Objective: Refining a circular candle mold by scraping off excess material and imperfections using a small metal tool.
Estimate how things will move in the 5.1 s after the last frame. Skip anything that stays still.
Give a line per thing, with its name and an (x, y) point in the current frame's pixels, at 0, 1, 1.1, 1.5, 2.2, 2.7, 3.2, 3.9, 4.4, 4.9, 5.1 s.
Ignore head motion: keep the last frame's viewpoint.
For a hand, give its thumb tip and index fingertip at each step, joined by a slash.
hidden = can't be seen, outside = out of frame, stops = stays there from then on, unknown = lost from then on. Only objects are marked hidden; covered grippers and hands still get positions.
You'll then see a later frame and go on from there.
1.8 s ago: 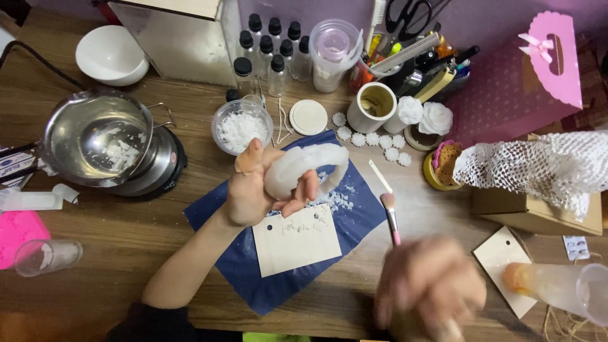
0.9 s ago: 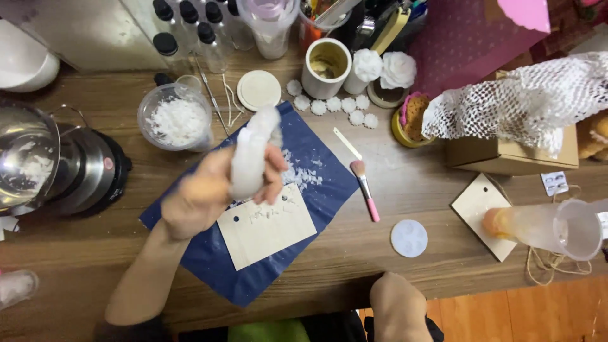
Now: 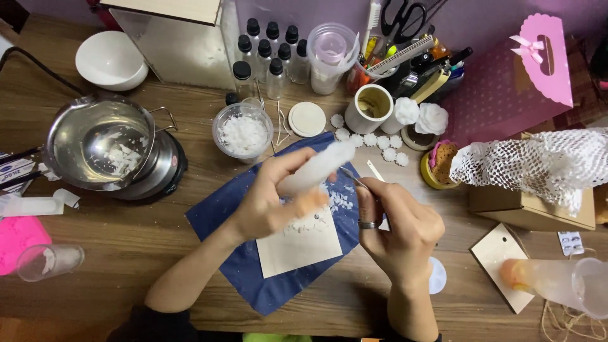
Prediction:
white translucent wax ring: (316, 168) (311, 173) (313, 176) (314, 179) (314, 181) (314, 179) (314, 181) (307, 170) (307, 173) stops
thin metal scraping tool: (353, 177) (340, 187) (335, 188) (333, 195) (329, 200) (331, 204) (327, 205) (316, 193) stops
left hand: (323, 195)/(330, 184) (342, 200)/(311, 201) (342, 200)/(307, 204) (324, 191)/(305, 204) (337, 192)/(290, 204) (326, 192)/(290, 202) (326, 199)/(290, 205) (336, 187)/(288, 197) (319, 183)/(290, 199) stops
right hand: (365, 190)/(361, 188) (363, 196)/(351, 182) (358, 202)/(345, 187) (339, 214)/(334, 200) (345, 212)/(340, 199) (347, 214)/(334, 202) (343, 215)/(331, 204) (342, 218)/(322, 199) (349, 233)/(317, 192) (345, 222)/(325, 195) (344, 215)/(327, 196)

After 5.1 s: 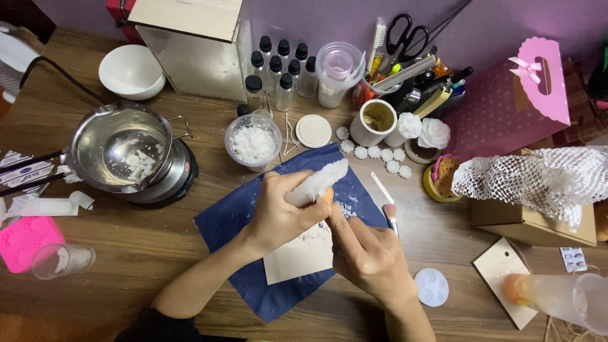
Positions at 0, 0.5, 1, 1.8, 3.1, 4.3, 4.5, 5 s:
white translucent wax ring: (317, 182) (319, 183) (323, 185) (323, 181) (328, 212) (333, 201) (342, 200) (323, 176)
thin metal scraping tool: (323, 203) (328, 202) (332, 206) (346, 198) (349, 220) (348, 219) (341, 218) (363, 196)
left hand: (329, 191)/(299, 206) (331, 192)/(299, 205) (336, 195)/(305, 206) (351, 214)/(297, 208) (344, 225)/(315, 230) (351, 210)/(323, 212) (350, 205)/(356, 204) (343, 207)/(330, 194)
right hand: (348, 222)/(333, 202) (360, 223)/(336, 204) (361, 231)/(339, 208) (372, 215)/(355, 199) (375, 220)/(354, 228) (366, 212)/(362, 219) (373, 211)/(358, 225) (371, 200)/(375, 201)

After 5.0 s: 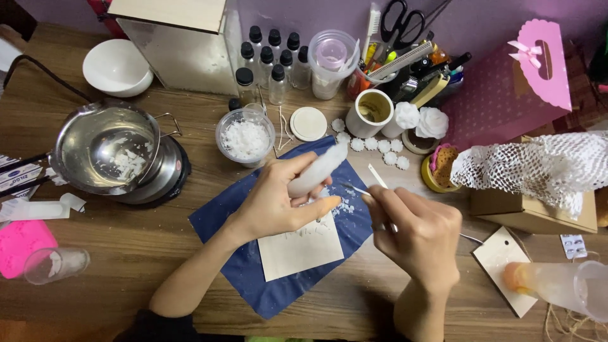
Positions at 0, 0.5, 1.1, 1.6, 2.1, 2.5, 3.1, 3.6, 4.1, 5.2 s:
white translucent wax ring: (317, 171) (328, 174) (316, 178) (312, 181) (311, 183) (315, 183) (313, 186) (314, 189) (303, 183) (320, 185)
thin metal scraping tool: (359, 191) (354, 185) (327, 189) (315, 198) (323, 208) (325, 209) (325, 203) (335, 216) (323, 217) (367, 186)
left hand: (338, 202)/(325, 189) (345, 200)/(348, 188) (344, 191)/(313, 204) (329, 194)/(304, 211) (344, 204)/(310, 214) (347, 210)/(313, 212) (346, 209)/(308, 217) (332, 205)/(301, 221) (317, 201)/(303, 217) (353, 215)/(322, 220)
right hand: (367, 195)/(371, 196) (368, 192)/(362, 194) (343, 200)/(348, 194) (346, 207)/(335, 204) (348, 210)/(346, 206) (346, 217)/(350, 242) (350, 217)/(351, 210) (344, 218)/(347, 213) (338, 222)/(332, 213) (377, 197)/(375, 196)

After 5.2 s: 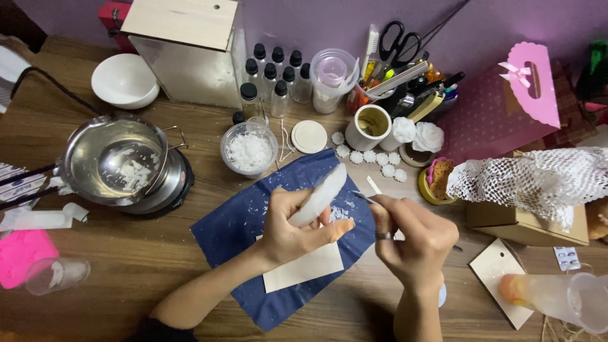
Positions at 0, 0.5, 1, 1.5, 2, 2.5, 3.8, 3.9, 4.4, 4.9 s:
white translucent wax ring: (319, 196) (317, 195) (331, 215) (324, 227) (329, 217) (322, 198) (319, 196) (317, 194) (323, 187) (325, 188)
thin metal scraping tool: (364, 198) (327, 214) (350, 228) (343, 236) (343, 229) (332, 215) (354, 221) (357, 217) (357, 197) (328, 216)
left hand: (351, 225)/(321, 230) (347, 222)/(318, 227) (354, 236)/(299, 234) (347, 250)/(298, 243) (351, 245)/(303, 238) (345, 213)/(312, 228) (336, 222)/(337, 216) (338, 219)/(336, 215) (318, 182)/(351, 177) (344, 225)/(346, 199)
right hand: (373, 208)/(372, 207) (356, 220)/(357, 231) (366, 220)/(366, 223) (362, 226)/(359, 231) (357, 227)/(360, 227) (341, 216)/(339, 235) (352, 220)/(365, 228) (357, 217)/(368, 226) (379, 203)/(364, 205) (354, 223)/(344, 212)

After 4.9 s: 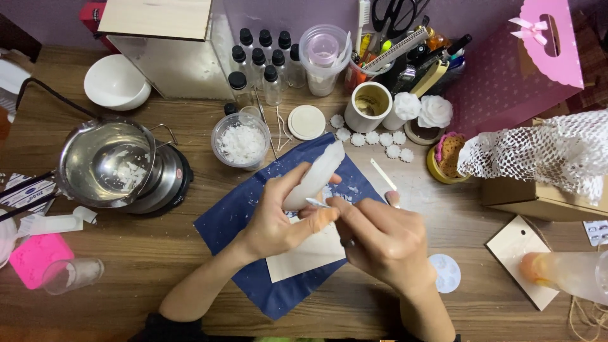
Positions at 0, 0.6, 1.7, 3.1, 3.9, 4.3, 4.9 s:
white translucent wax ring: (314, 176) (314, 182) (300, 176) (283, 174) (288, 175) (277, 174) (285, 178)
thin metal scraping tool: (320, 204) (320, 209) (310, 204) (315, 204) (297, 195) (308, 209) (299, 203)
left hand: (337, 214)/(338, 186) (337, 223)/(329, 193) (310, 191)/(299, 203) (318, 192)/(291, 202) (317, 192)/(300, 200) (311, 196)/(298, 190) (320, 199)/(298, 204)
right hand: (348, 210)/(337, 199) (355, 209)/(331, 202) (326, 223)/(313, 230) (324, 214)/(323, 210) (327, 214)/(321, 216) (328, 219)/(320, 216) (333, 223)/(322, 221)

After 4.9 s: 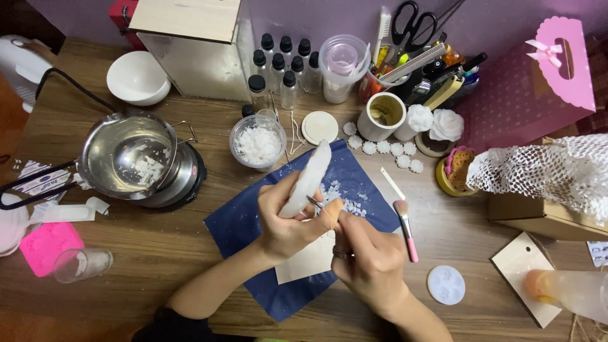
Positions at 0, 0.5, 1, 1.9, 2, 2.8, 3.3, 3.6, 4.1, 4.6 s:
white translucent wax ring: (306, 180) (303, 178) (300, 178) (317, 179) (319, 181) (323, 185) (322, 185) (311, 178) stops
thin metal scraping tool: (317, 204) (312, 204) (306, 206) (331, 204) (344, 200) (345, 217) (343, 222) (340, 220) (334, 219) (330, 222)
left hand: (339, 202)/(317, 205) (325, 201)/(317, 203) (317, 202)/(313, 199) (350, 206)/(324, 206) (351, 207)/(326, 208) (339, 199)/(315, 216) (335, 206)/(322, 213) (348, 205)/(318, 208) (327, 196)/(307, 212) (323, 200)/(305, 213)
right hand: (350, 226)/(339, 224) (349, 226)/(333, 217) (344, 231)/(331, 217) (362, 212)/(356, 209) (370, 207)/(365, 205) (368, 223)/(360, 216) (356, 232)/(357, 219) (351, 220)/(349, 214) (346, 225)/(344, 218) (346, 229)/(340, 232)

